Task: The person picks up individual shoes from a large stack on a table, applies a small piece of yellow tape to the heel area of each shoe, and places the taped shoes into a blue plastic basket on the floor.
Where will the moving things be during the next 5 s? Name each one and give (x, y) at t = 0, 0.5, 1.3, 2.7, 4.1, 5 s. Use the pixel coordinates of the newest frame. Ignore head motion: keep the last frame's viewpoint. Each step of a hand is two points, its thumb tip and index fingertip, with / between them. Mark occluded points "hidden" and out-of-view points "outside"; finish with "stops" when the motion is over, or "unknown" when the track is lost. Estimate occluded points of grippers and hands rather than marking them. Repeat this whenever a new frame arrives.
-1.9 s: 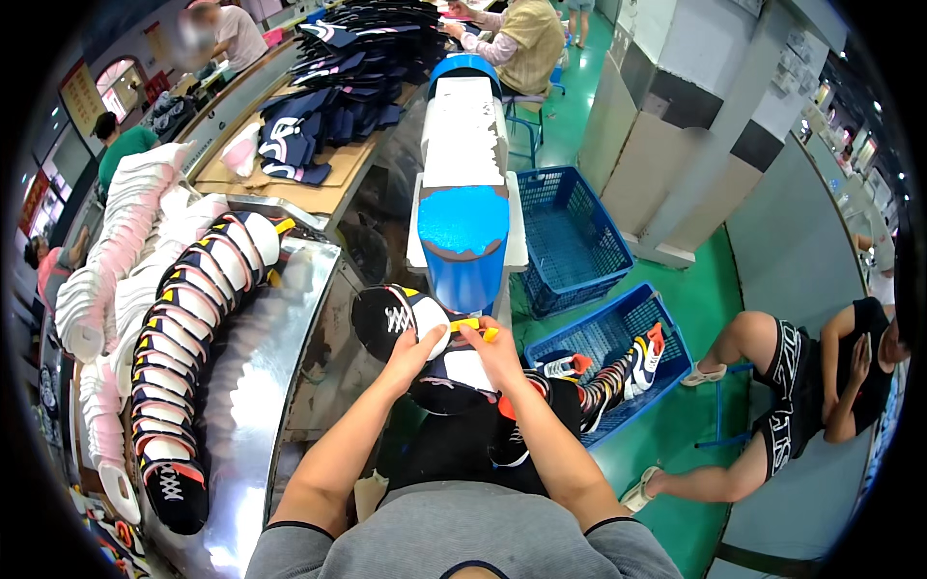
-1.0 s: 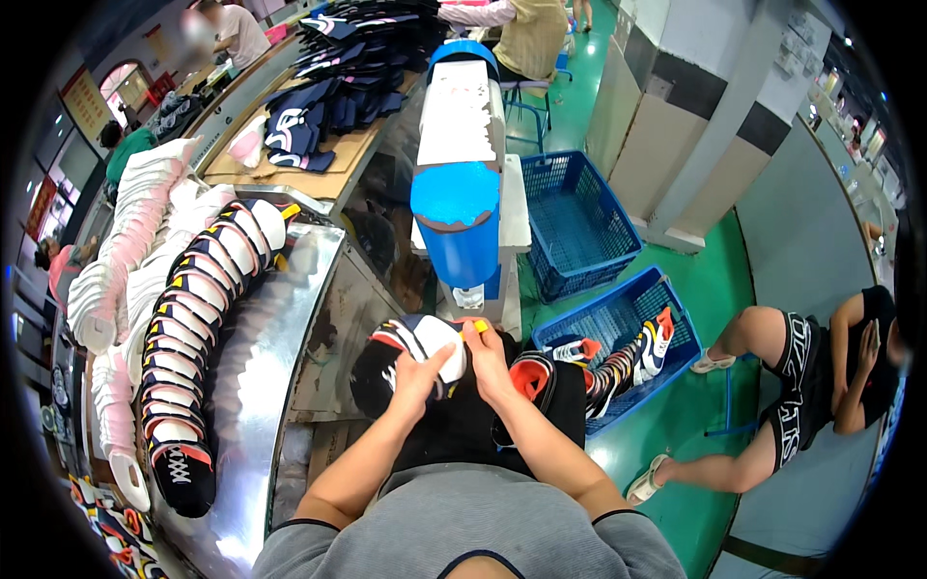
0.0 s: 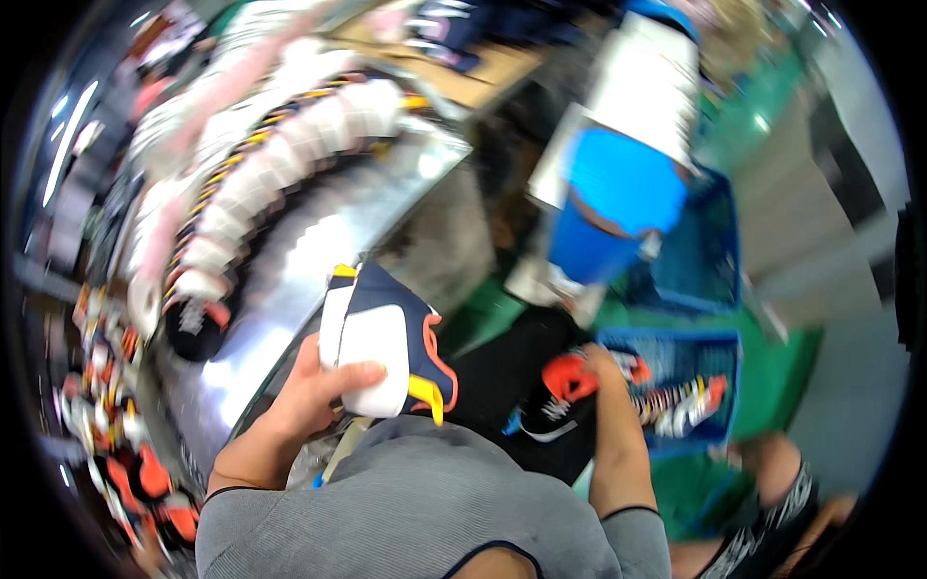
black and white shoe upper with yellow tab: (380, 340) (182, 349) (186, 406) hidden hidden hidden
black and white shoe upper with yellow tab: (388, 347) (192, 301) hidden hidden hidden hidden
small bunch of nested shoe uppers: (558, 395) (610, 370) (542, 415) (528, 392) (188, 376) hidden
left hand: (381, 366)/(393, 326) (205, 281)/(196, 274) (573, 395)/(582, 386) (529, 337)/(539, 326) (199, 383)/(199, 362) (489, 386)/(499, 375)
right hand: (580, 373)/(582, 350) (661, 362)/(681, 348) (615, 380)/(619, 371) (594, 302)/(576, 312) (553, 316)/(552, 316) (610, 430)/(614, 426)

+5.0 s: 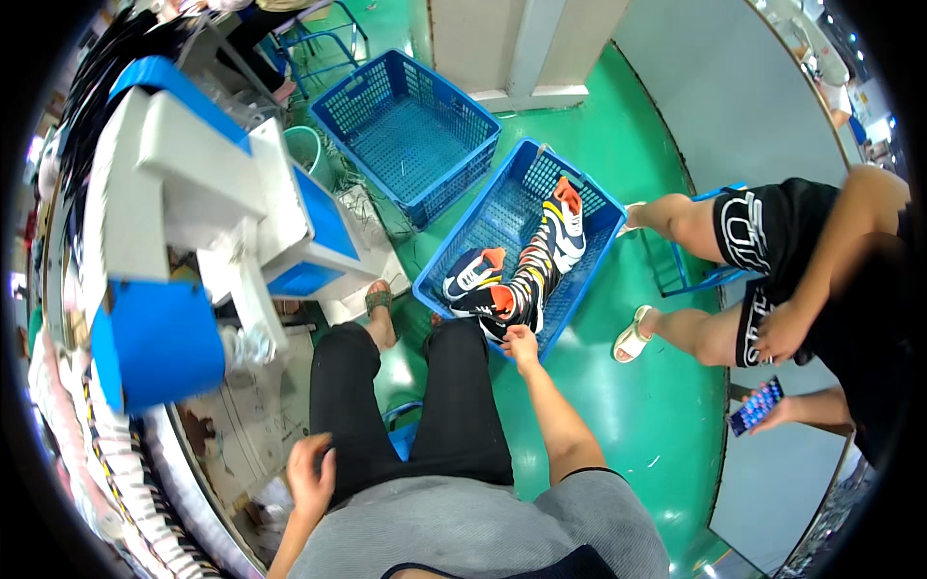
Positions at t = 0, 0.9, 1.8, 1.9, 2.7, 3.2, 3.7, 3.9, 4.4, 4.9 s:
navy and white shoe upper: (474, 274) (497, 260) (475, 320) (475, 320) (443, 288) (337, 428) (352, 441) (287, 477) (244, 454) (224, 383)
long stack of nested shoe uppers: (524, 287) (524, 287) (526, 294) (525, 294) (529, 228) (393, 418) (396, 425) (382, 435) (382, 454) (382, 454)
small bunch of nested shoe uppers: hidden hidden hidden hidden hidden hidden hidden hidden (314, 382) (309, 407)
left hand: (329, 453)/(325, 440) (480, 263)/(473, 233) (521, 329)/(512, 314) (521, 324)/(514, 312) (541, 315)/(521, 259) (397, 445)/(400, 443) (371, 436)/(382, 434) (272, 489)/(296, 457) (228, 448)/(249, 427) (243, 368)/(256, 353)
right hand: (508, 335)/(507, 329) (501, 280)/(505, 282) (547, 286)/(551, 298) (552, 294)/(552, 305) (573, 236)/(564, 253) (418, 372)/(416, 383) (403, 378)/(397, 353) (389, 389)/(393, 349) (315, 346)/(309, 338) (272, 366)/(279, 352)

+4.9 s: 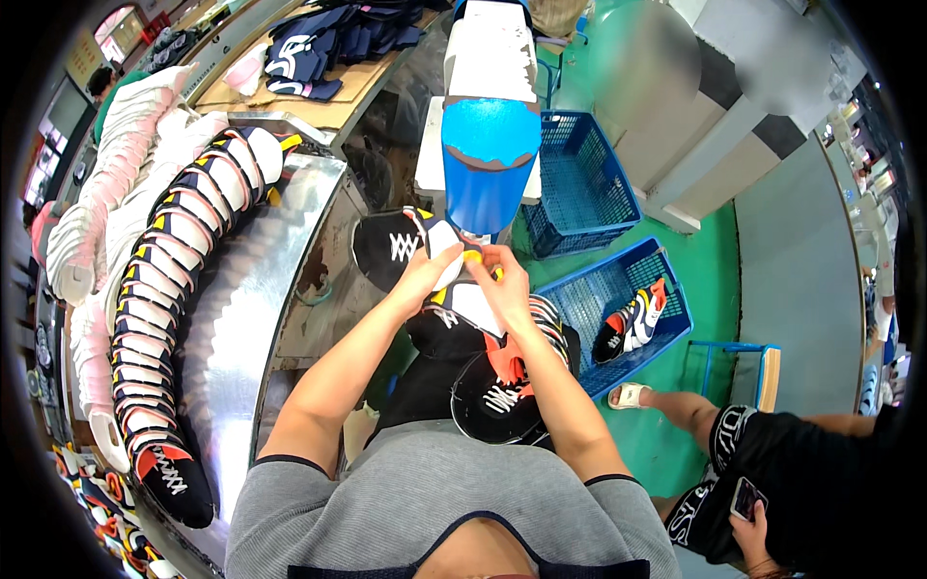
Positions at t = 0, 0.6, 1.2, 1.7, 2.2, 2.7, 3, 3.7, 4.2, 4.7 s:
navy and white shoe upper: (406, 249) (373, 263) (374, 259) (420, 268) (187, 329) (196, 306) (214, 293) stops
long stack of nested shoe uppers: (504, 379) (504, 379) (504, 379) (504, 379) (509, 379) (490, 373) (513, 367) (524, 371) stops
small bunch of nested shoe uppers: (461, 316) (479, 304) (432, 246) (439, 247) (214, 262) (221, 252) (232, 238) stops
small bunch of nested shoe uppers: hidden hidden hidden hidden hidden hidden hidden (441, 319) (357, 287) (420, 238)
black and white shoe uppers with yellow tabs: hidden hidden hidden hidden hidden hidden hidden (532, 266) (448, 332) (456, 312)
left hand: (459, 246)/(463, 246) (402, 244)/(406, 237) (452, 260)/(447, 245) (424, 215)/(429, 217) (221, 272)/(199, 264) (207, 277)/(197, 269) (489, 408)/(519, 368) (515, 304)/(525, 290) (411, 258)/(421, 259) (455, 228)/(459, 231)
right hand: (473, 263)/(480, 258) (541, 244)/(533, 255) (488, 247)/(487, 249) (505, 207)/(501, 213) (535, 350)/(537, 328) (508, 339)/(516, 319) (539, 319)/(546, 296) (586, 286)/(608, 245) (473, 276)/(478, 271) (483, 246)/(487, 246)

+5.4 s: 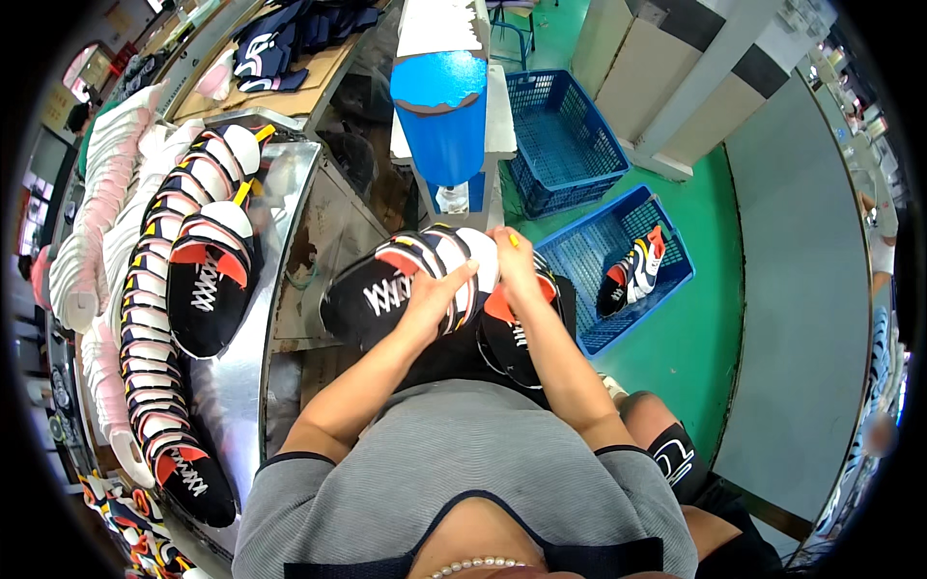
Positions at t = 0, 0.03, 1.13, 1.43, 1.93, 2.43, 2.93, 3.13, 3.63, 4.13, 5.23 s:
small bunch of nested shoe uppers: (388, 287) (388, 284) (352, 241) (355, 278) (355, 235) (393, 230) (172, 417) (190, 342) (199, 328) stops
black and white shoe uppers with yellow tabs: (466, 261) (470, 258) (493, 256) (437, 245) (413, 208) (405, 215) (177, 368) (198, 281) (205, 270) (210, 264) (210, 264)
small bunch of nested shoe uppers: hidden hidden hidden hidden hidden hidden hidden hidden hidden (477, 232) (370, 224)
left hand: (472, 269)/(461, 247) (467, 270)/(457, 250) (390, 216)/(391, 209) (442, 259)/(427, 237) (421, 210)/(418, 199) (389, 197)/(403, 198) (186, 364)/(168, 355) (204, 274)/(194, 274) (233, 278)/(218, 275) (465, 317)/(478, 273) (421, 207)/(428, 211)
right hand: (498, 228)/(486, 235) (504, 227)/(493, 231) (548, 195)/(537, 207) (476, 213)/(461, 229) (465, 194)/(468, 199) (492, 191)/(493, 185) (523, 286)/(523, 248) (524, 288)/(530, 250) (547, 281)/(550, 256) (520, 214)/(550, 187) (438, 234)/(459, 212)

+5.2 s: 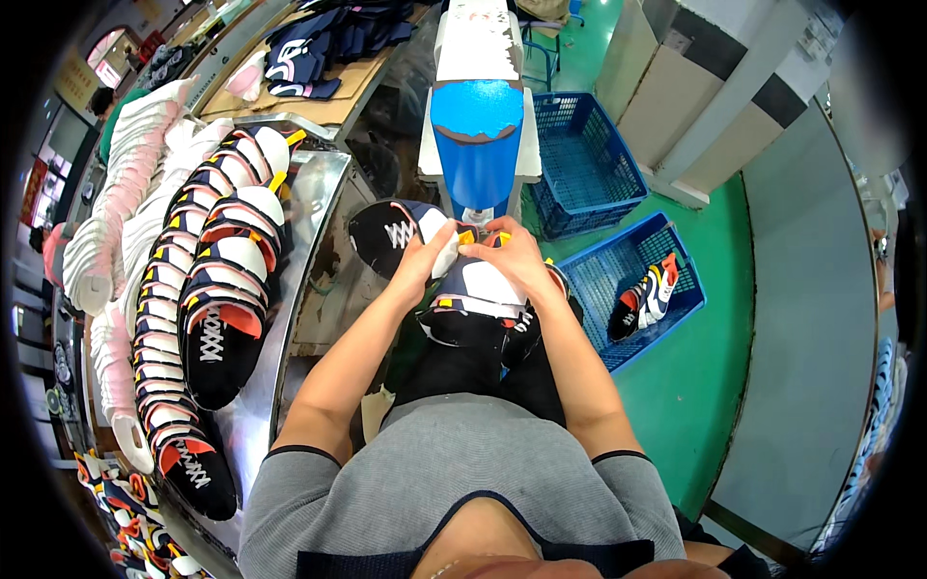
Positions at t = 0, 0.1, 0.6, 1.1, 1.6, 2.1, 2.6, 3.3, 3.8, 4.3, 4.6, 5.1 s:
small bunch of nested shoe uppers: (401, 239) (405, 230) (435, 218) (427, 291) (394, 238) (411, 220) (359, 323) (223, 377) stops
black and white shoe upper with yellow tab: (475, 294) (471, 293) (461, 291) (502, 281) (470, 293) (468, 281) (500, 293) (436, 314) (430, 270) (449, 240) (399, 295) (210, 392)
black and white shoe upper with yellow tab: (533, 318) (533, 318) (533, 318) (533, 318) (533, 318) (533, 318) (533, 318) (533, 318) (533, 318) (533, 318) (529, 309) (537, 297)
left hand: (451, 227)/(457, 231) (464, 228)/(465, 227) (438, 194)/(452, 195) (489, 283)/(487, 268) (453, 230)/(449, 220) (451, 214)/(455, 208) (365, 309)/(364, 281) (245, 334)/(221, 324) (448, 271)/(444, 256) (449, 210)/(462, 210) (405, 269)/(416, 264) (212, 337)/(210, 327)
right hand: (465, 254)/(486, 234) (467, 251)/(486, 236) (504, 214)/(496, 224) (529, 245)/(517, 251) (469, 245)/(488, 232) (491, 220)/(490, 227) (542, 238)/(528, 245) (459, 286)/(459, 282) (488, 253)/(485, 253) (498, 210)/(496, 217) (536, 268)/(546, 242) (566, 256)/(587, 231)

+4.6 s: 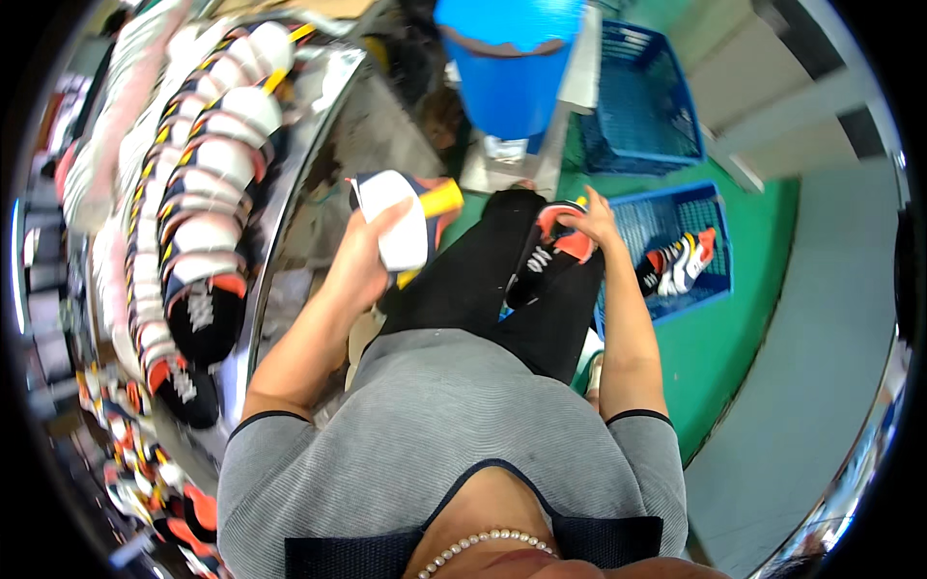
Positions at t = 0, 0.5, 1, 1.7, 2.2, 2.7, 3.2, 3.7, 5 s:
black and white shoe upper with yellow tab: (398, 220) (193, 302) (206, 313) (206, 313) (206, 313) hidden hidden hidden hidden
black and white shoe upper with yellow tab: (550, 252) (567, 238) (415, 276) (452, 135) (337, 259) (192, 292) (201, 324) stops
short stack of nested shoe uppers: (676, 262) (676, 262) (676, 262) (676, 262) (676, 262) (676, 262) (676, 262) (687, 262) (539, 257)
left hand: (406, 193)/(424, 186) (194, 249)/(196, 235) (262, 312)/(250, 295) (495, 142)/(499, 135) (375, 248)/(377, 229) (209, 253)/(212, 247) (392, 295)/(388, 265) (497, 230)/(512, 206) (575, 244)/(568, 247)
right hand: (569, 207)/(588, 181) (606, 206)/(636, 184) (498, 199)/(492, 197) (529, 147)/(531, 151) (548, 163)/(544, 162) (549, 225)/(547, 225) (620, 302)/(653, 311) (649, 281)/(683, 287) (558, 277)/(571, 266)

